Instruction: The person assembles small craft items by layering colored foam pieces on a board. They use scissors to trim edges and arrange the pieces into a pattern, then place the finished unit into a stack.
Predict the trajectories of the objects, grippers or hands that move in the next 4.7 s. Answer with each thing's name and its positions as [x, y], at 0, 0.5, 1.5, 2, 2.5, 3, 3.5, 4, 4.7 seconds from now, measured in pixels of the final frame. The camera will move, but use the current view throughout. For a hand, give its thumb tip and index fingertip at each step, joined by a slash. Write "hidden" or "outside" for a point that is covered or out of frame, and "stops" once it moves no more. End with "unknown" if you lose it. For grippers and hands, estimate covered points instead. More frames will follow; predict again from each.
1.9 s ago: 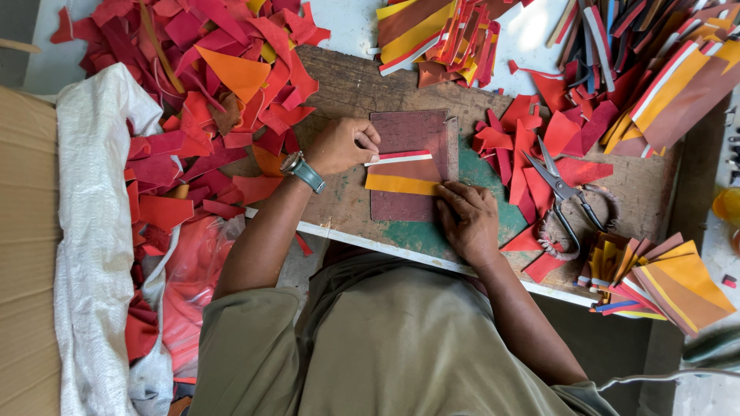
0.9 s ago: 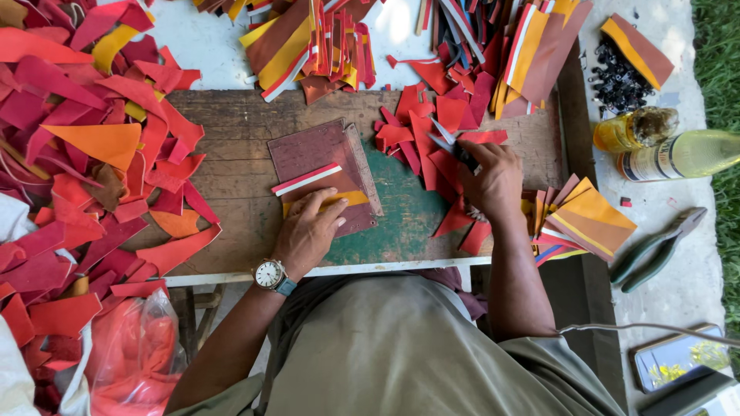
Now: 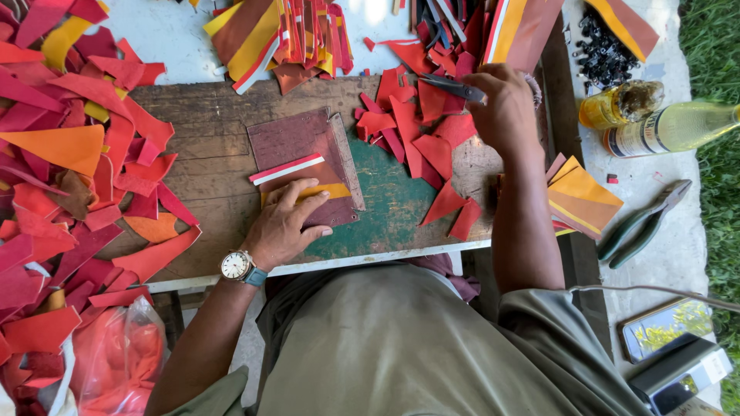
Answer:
brown foam panel with yellow, white and red stripes: [301, 181] [298, 182] [293, 181] [289, 186] stops
narrow red foam triangle: [444, 203] [438, 197] [355, 168] [333, 166] [331, 162] [369, 160] stops
left hand: [329, 232]/[326, 195] [329, 230]/[323, 194] [329, 199]/[325, 179] [315, 199]/[324, 171] [318, 201]/[319, 172] [327, 201]/[310, 171] [328, 201]/[311, 172] [330, 202]/[315, 172] [326, 199]/[315, 165]
right hand: [470, 104]/[463, 78] [445, 210]/[455, 179] [362, 161]/[365, 146] [348, 160]/[353, 139] [337, 157]/[348, 146] [348, 219]/[347, 175] [349, 221]/[346, 180] stops

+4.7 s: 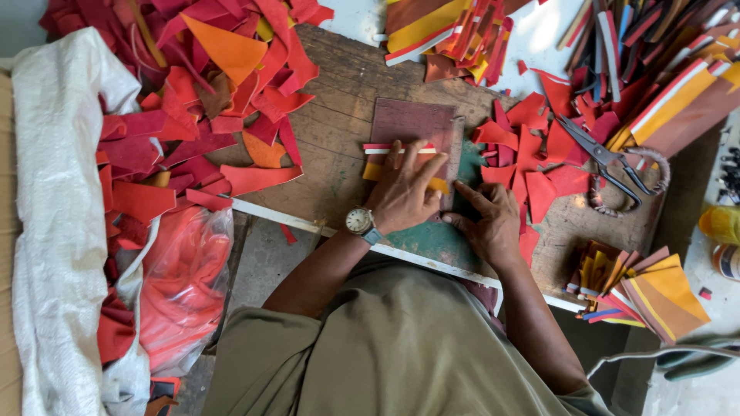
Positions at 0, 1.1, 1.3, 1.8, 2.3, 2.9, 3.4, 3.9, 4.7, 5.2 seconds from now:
narrow red foam triangle: [497, 176] [479, 175] [487, 174] [446, 161] [445, 159] [441, 158] [446, 161] [452, 178] [499, 222] [499, 222]
wide red foam triangle: [540, 193] [540, 193] [540, 193] [540, 193] [540, 193] [540, 193] [540, 193] [540, 193] [555, 194] [461, 171]
left hand: [434, 191]/[440, 155] [419, 196]/[422, 163] [426, 190]/[425, 167] [427, 188]/[433, 156] [421, 186]/[431, 156] [429, 187]/[430, 151] [426, 192]/[430, 155] [428, 191]/[422, 153] [438, 191]/[437, 152] [435, 192]/[435, 153]
right hand: [443, 221]/[458, 182] [481, 193]/[500, 177] [489, 188]/[488, 193] [450, 174]/[457, 174] [443, 180]/[468, 149] [443, 176]/[460, 142] [460, 157]/[464, 153] [463, 170]/[465, 171] [549, 198]/[566, 183] [481, 163]/[471, 150]

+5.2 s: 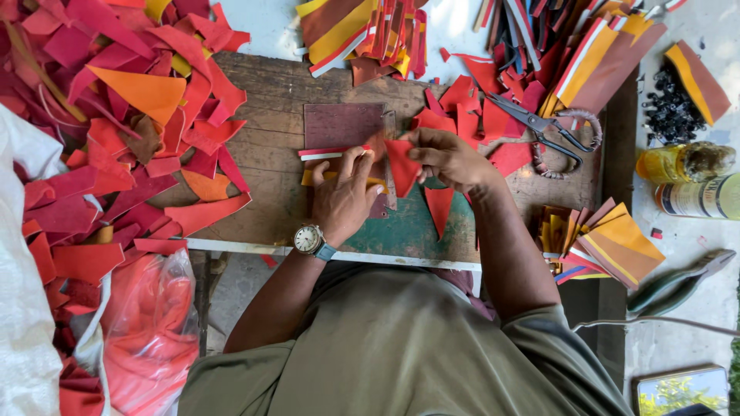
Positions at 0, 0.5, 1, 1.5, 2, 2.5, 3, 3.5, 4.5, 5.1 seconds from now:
brown foam panel with yellow, white and red stripes: [340, 168] [341, 168] [337, 168] [335, 169] [335, 167] [364, 166] [369, 171] [377, 152] [392, 157] [323, 51]
wide red foam triangle: [401, 164] [392, 162] [386, 161] [385, 161] [385, 159] [389, 153] [398, 132] [394, 122] hidden hidden
left hand: [379, 189]/[369, 152] [381, 189]/[369, 152] [379, 188]/[371, 154] [375, 187]/[367, 152] [376, 186]/[368, 151] [362, 164]/[366, 136] [375, 149]/[367, 142] [387, 129]/[374, 122] [389, 150]/[379, 127] [328, 35]/[327, 4]
right hand: [414, 152]/[404, 142] [399, 149]/[401, 140] [399, 170]/[407, 136] [406, 206]/[389, 166] [413, 205]/[392, 168] [384, 193]/[393, 166] [410, 155]/[403, 129] [401, 165]/[400, 136] [420, 131]/[416, 123] [400, 156]/[400, 143]

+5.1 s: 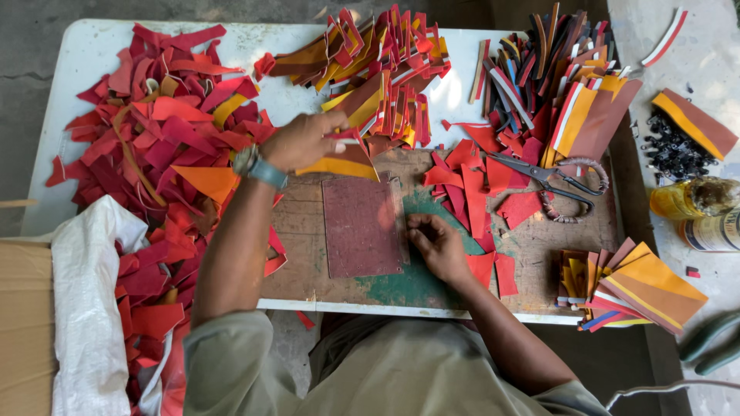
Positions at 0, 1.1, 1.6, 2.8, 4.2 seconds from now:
brown foam panel with yellow, white and red stripes: [341, 158] [354, 101] [355, 105] [351, 99] [344, 90]
brown foam panel with yellow, white and red stripes: [584, 122] [584, 122] [584, 122] [584, 122] [574, 110]
left hand: [343, 148]/[342, 129] [349, 99]/[347, 64] [353, 104]/[357, 77] [349, 95]/[346, 73] [374, 247]/[364, 208]
right hand: [412, 232]/[411, 221] [410, 233]/[407, 223] [385, 181]/[391, 139] [364, 159]/[375, 111] [566, 114]/[594, 106]

